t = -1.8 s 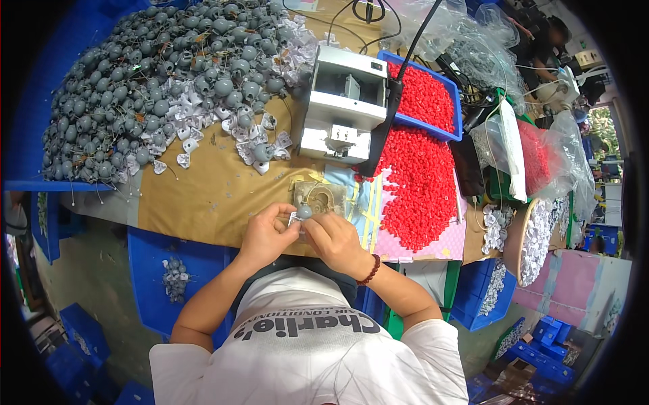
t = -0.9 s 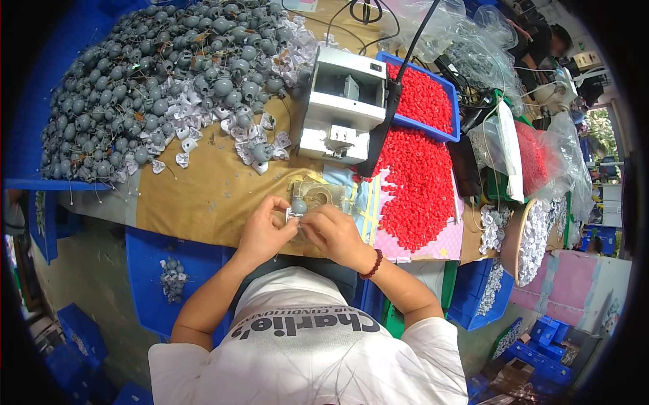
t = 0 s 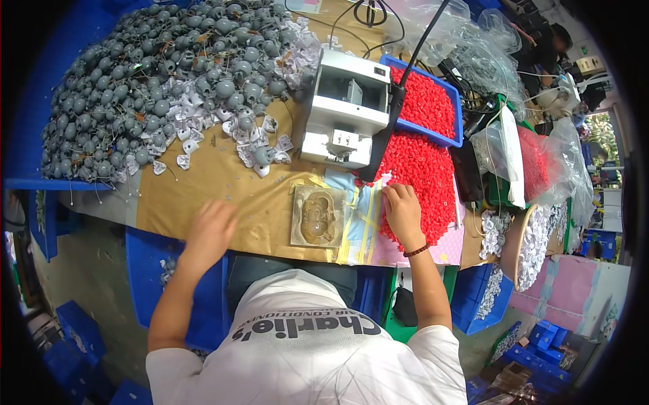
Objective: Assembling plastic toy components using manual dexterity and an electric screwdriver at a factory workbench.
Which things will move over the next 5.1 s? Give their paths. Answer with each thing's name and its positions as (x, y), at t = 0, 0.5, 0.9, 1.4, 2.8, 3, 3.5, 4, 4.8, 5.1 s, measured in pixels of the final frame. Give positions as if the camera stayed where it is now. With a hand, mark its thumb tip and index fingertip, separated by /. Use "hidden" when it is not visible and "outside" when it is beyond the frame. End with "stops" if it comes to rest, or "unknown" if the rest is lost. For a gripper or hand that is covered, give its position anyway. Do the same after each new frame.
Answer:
grey round toy body with cord: (263, 156) (263, 156) (263, 156) (262, 151) hidden hidden hidden (355, 215) (345, 201) (325, 206)
small white plastic shell: hidden (307, 200) (319, 215) (315, 212) stops
left hand: (233, 224)/(233, 211) (302, 204)/(302, 198) (317, 224)/(318, 207) (263, 159)/(262, 136) (293, 254)/(305, 238) (291, 252)/(303, 237) (303, 238)/(314, 214) (305, 234)/(317, 214) stops
right hand: (387, 199)/(386, 193) (382, 197)/(383, 191) (327, 219)/(330, 212) (319, 225)/(318, 216) (325, 231)/(318, 216) (327, 233)/(319, 216) (330, 233)/(320, 215) (357, 224)/(356, 211) (344, 208)/(341, 197) (324, 216)/(329, 204)

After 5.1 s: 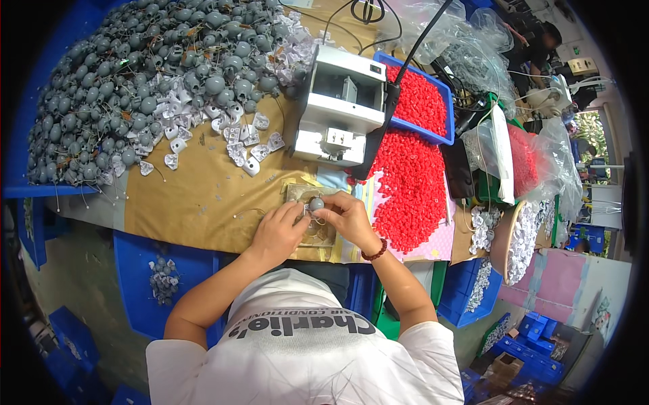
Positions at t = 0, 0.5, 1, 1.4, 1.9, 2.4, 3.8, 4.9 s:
black electric screwdriver: (379, 130) (379, 130) (392, 135) (421, 137) (373, 89) (361, 187) (348, 245) (375, 137)
left hand: (296, 233)/(307, 218) (308, 220)/(312, 202) (308, 217)/(309, 205) (307, 220)/(310, 204) (309, 219)/(311, 204) (307, 218)/(311, 204) (308, 224)/(312, 207) (306, 220)/(306, 203)
right hand: (316, 215)/(321, 203) (324, 201)/(333, 183) (370, 137)/(388, 123) (370, 130)/(384, 118) (336, 102)/(351, 81) (321, 195)/(329, 187) (308, 239)/(316, 232) (315, 193)/(316, 189)

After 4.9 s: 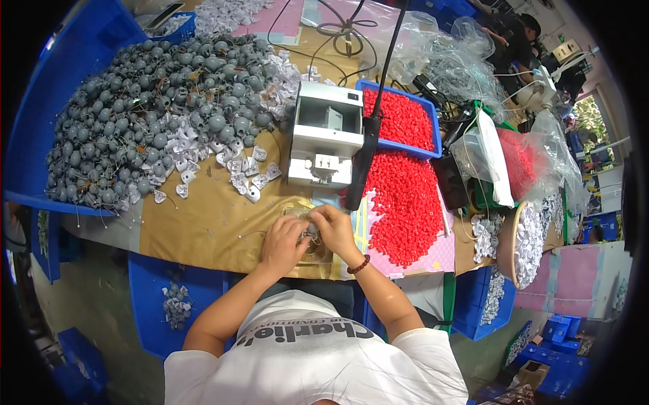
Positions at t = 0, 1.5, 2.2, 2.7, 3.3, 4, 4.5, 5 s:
grey round toy body with cord: hidden hidden hidden hidden hidden (269, 197) (262, 237) (290, 261)
small white plastic shell: (253, 193) hidden (310, 237) (308, 231) (303, 236) (306, 231) stops
left hand: (305, 240)/(304, 225) (258, 204)/(255, 194) (302, 234)/(308, 229) (306, 241)/(311, 221) (269, 81)/(270, 67) (265, 208)/(269, 173) (270, 248)/(273, 227) (295, 270)/(295, 253)
right hand: (313, 215)/(313, 212) (372, 212)/(373, 210) (337, 227)/(338, 224) (313, 242)/(313, 237) (312, 248)/(308, 238) (291, 233)/(294, 189) (315, 248)/(311, 239) (312, 246)/(310, 238)

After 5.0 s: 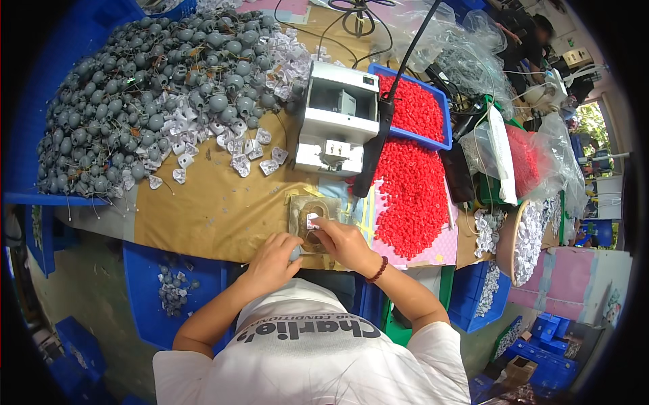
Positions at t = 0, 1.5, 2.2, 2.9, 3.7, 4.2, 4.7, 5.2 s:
black electric screwdriver: (375, 147) (375, 147) (375, 147) (375, 147) (415, 153) (368, 108) (369, 195) (366, 221)
grey round toy body with cord: (294, 252) (355, 211) (347, 204) (318, 213) (319, 226) (322, 223) (320, 220) hidden
left hand: (299, 261)/(300, 243) (305, 241)/(313, 223) (304, 242)/(313, 224) (305, 236)/(310, 221) (312, 227)/(315, 211) stops
right hand: (317, 236)/(316, 228) (346, 220)/(347, 207) (342, 207)/(344, 194) (315, 223)/(326, 210) (377, 156)/(410, 137) (332, 121)/(354, 93) (325, 205)/(346, 168) (319, 225)/(324, 210)

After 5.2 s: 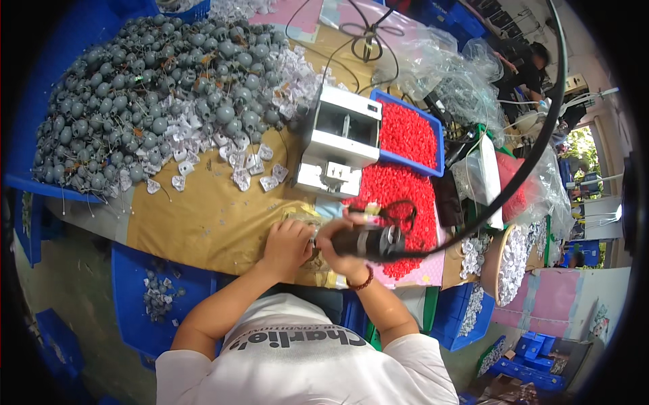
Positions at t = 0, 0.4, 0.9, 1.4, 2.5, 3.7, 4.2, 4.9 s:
black electric screwdriver: (360, 242) (355, 267) (343, 272) (385, 193) (374, 170) stops
small white plastic shell: (269, 183) (269, 183) (269, 183) (269, 183) (269, 183) (269, 183) (314, 246) (308, 240)
left hand: (308, 247)/(312, 233) (307, 249)/(312, 234) (303, 252)/(314, 235) (306, 245)/(305, 226) (306, 246)/(308, 229) (245, 227)/(244, 213) (307, 249)/(310, 242) (271, 86)/(272, 72)
right hand: (315, 244)/(320, 229) (323, 244)/(331, 238) (310, 252)/(312, 250) (350, 202)/(367, 189) (322, 226)/(322, 221) (377, 223)/(375, 218) (338, 237)/(341, 233) (310, 252)/(310, 243)

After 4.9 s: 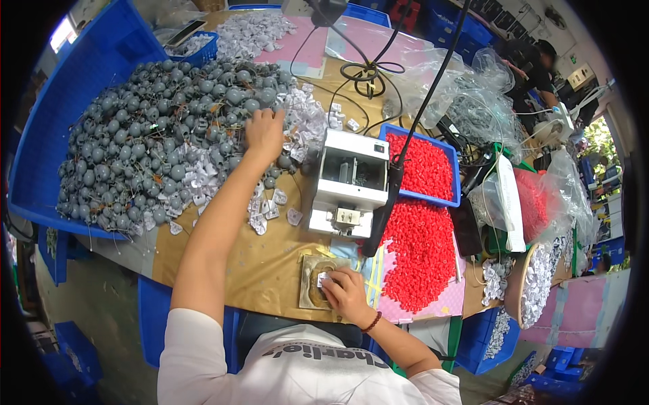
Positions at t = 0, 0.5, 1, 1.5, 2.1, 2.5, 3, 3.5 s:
grey round toy body with cord: hidden (258, 174) (245, 243) (256, 265) (241, 252) (241, 235) (233, 233) (263, 264)
grey round toy body with cord: hidden (284, 246) (279, 225) (275, 231) (272, 238) (282, 225) stops
small white plastic shell: (323, 279) hidden hidden hidden hidden hidden hidden (319, 292)
left hand: (282, 131)/(282, 117) (257, 183)/(257, 167) (246, 250)/(236, 234) (260, 272)/(255, 254) (245, 259)/(239, 245) (238, 242)/(235, 225) (234, 237)/(230, 222) (254, 276)/(263, 254)
right hand: (326, 290)/(326, 281) (315, 276)/(313, 265) (281, 253)/(275, 240) (255, 251)/(247, 239) (269, 254)/(265, 237) (283, 267)/(275, 256) (254, 250)/(251, 241) (284, 257)/(272, 237)

